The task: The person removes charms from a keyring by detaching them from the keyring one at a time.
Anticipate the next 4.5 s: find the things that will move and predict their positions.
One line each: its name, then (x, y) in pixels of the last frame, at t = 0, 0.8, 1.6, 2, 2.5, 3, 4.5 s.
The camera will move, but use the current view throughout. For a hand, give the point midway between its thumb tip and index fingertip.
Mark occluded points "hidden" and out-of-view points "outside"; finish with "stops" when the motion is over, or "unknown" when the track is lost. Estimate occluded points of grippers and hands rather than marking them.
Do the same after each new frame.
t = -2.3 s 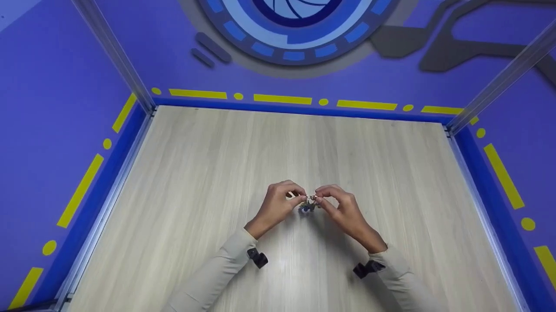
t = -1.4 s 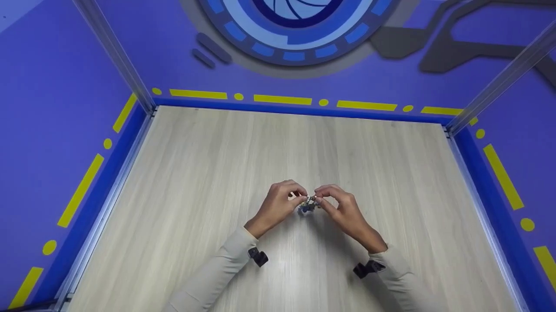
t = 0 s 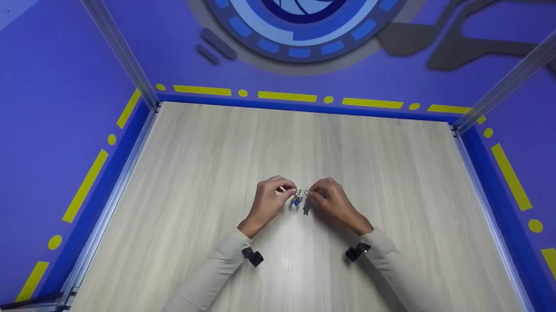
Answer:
right hand: (313, 196) (314, 185) (314, 192) (310, 197) (310, 198) (313, 196) (315, 194)

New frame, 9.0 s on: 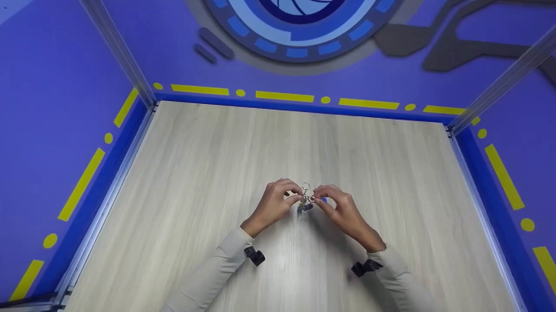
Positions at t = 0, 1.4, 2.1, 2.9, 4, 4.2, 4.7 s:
blue charm with ring: (308, 205) (310, 206) (329, 212) (333, 202) hidden hidden hidden
right hand: (317, 203) (318, 203) (336, 208) (340, 191) (329, 189) (321, 193) (309, 197)

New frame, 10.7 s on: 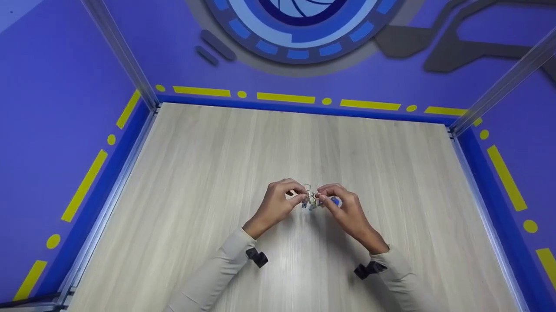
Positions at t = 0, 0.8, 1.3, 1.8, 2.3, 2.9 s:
metal keyring with charms: (306, 200) (306, 200) (306, 200) (306, 201) (306, 203) (295, 208)
green charm with ring: (313, 205) (313, 204) (314, 203) (313, 204) (311, 206) (331, 218)
left hand: (310, 198) (310, 199) (310, 199) (310, 199) (309, 201) (296, 208)
right hand: (322, 201) (320, 201) (321, 200) (321, 200) (320, 204) (339, 214)

